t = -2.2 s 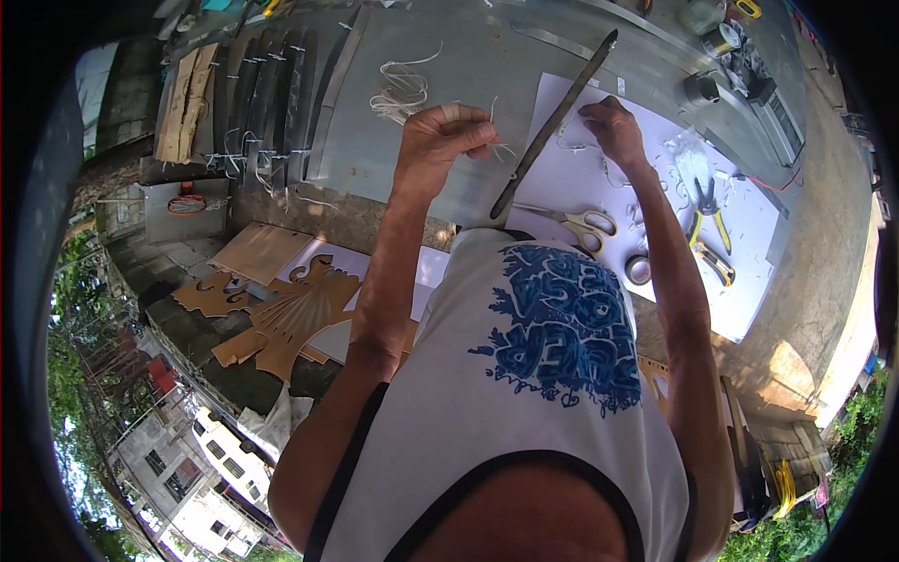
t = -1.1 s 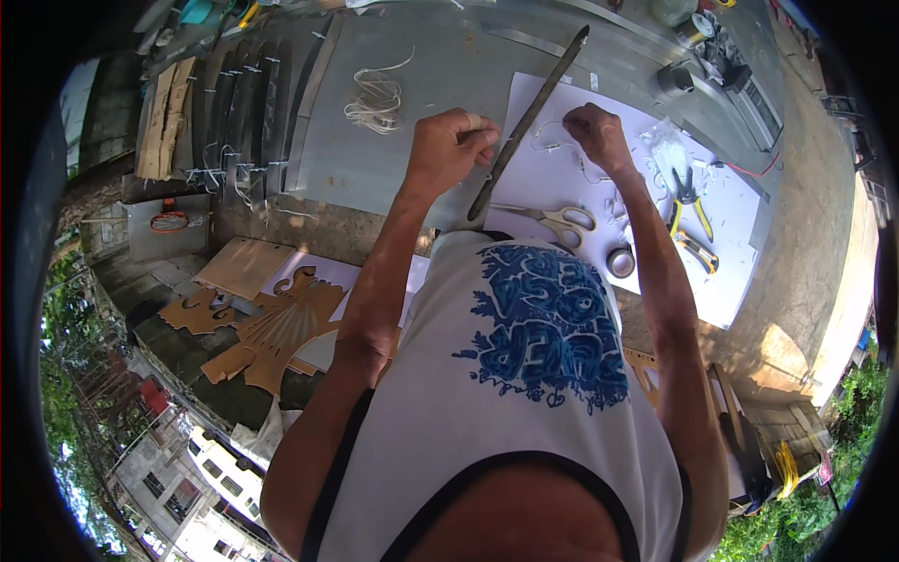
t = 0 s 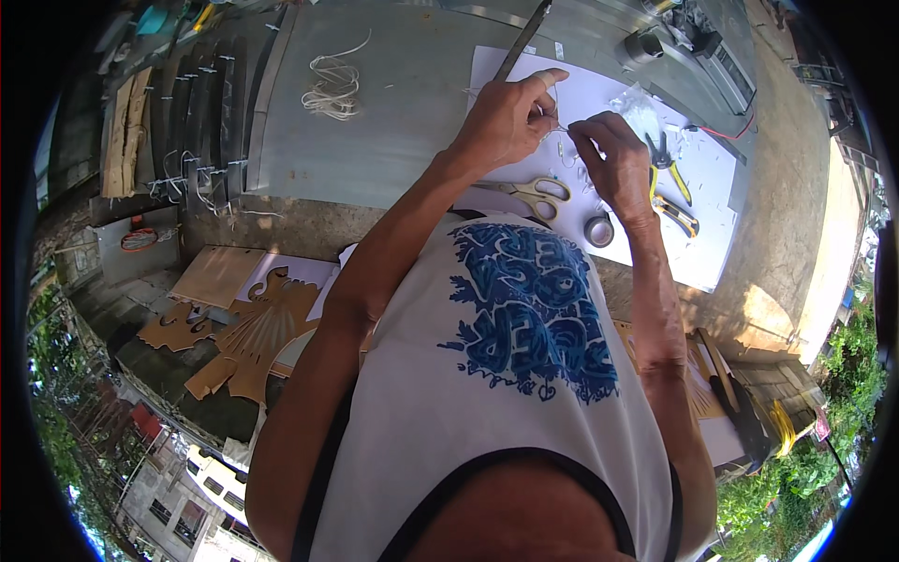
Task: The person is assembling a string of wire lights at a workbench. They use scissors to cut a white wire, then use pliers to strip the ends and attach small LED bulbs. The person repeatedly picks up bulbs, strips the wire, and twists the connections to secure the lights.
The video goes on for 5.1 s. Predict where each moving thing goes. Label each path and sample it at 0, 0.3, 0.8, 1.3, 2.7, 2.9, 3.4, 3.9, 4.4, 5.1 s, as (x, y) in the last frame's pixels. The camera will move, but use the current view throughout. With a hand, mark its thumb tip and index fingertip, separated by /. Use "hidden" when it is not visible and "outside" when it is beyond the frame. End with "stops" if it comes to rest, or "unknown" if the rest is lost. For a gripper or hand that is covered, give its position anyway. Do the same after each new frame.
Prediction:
short white wire piece: (549, 112) (551, 106) (549, 128) (554, 136) (549, 143) (548, 143) (550, 143) (556, 137) (552, 135) (551, 130)
white wire with small LED bulb: (563, 138) (564, 146) (557, 154) (555, 162) (555, 165) (554, 165) (554, 165) (563, 156) (554, 160) (553, 158)
left hand: (554, 123)/(565, 77) (576, 134)/(564, 68) (561, 146)/(559, 137) (560, 145)/(560, 142) (557, 152)/(555, 150) (557, 154)/(557, 152) (560, 157)/(560, 153) (562, 150)/(559, 138) (556, 145)/(558, 140) (554, 141)/(557, 138)
right hand: (578, 140)/(578, 131) (580, 142)/(581, 135) (579, 147)/(580, 140) (578, 149)/(577, 141) (577, 159)/(572, 152) (577, 159)/(572, 152) (578, 157)/(573, 149) (581, 151)/(580, 145) (583, 154)/(580, 145) (571, 155)/(580, 143)

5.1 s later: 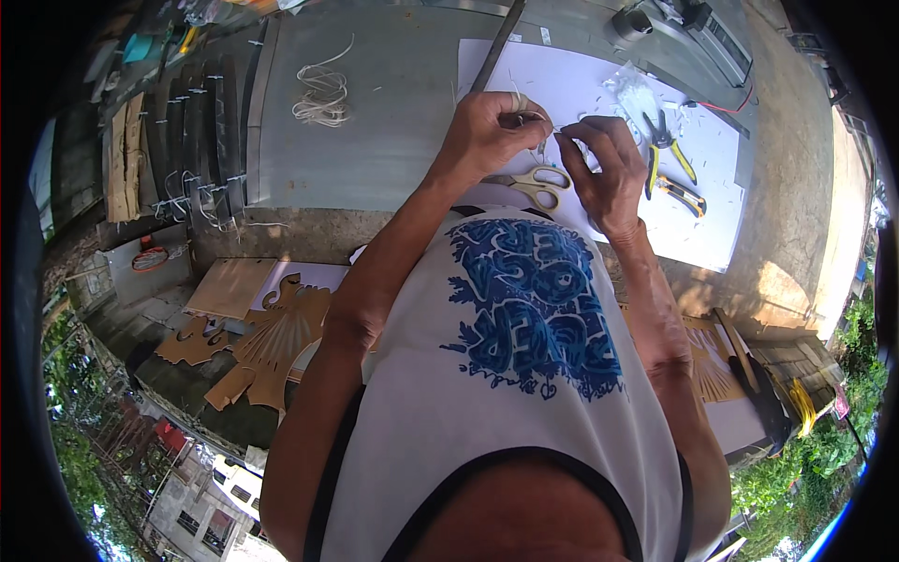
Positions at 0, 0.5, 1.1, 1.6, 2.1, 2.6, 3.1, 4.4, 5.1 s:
right hand: (563, 143)/(570, 130) (566, 151)/(566, 129) (570, 162)/(565, 144) (566, 145)/(556, 152) (557, 155)/(559, 140) (561, 142)/(557, 146) (562, 157)/(561, 145) (562, 153)/(563, 139) (568, 145)/(559, 151)

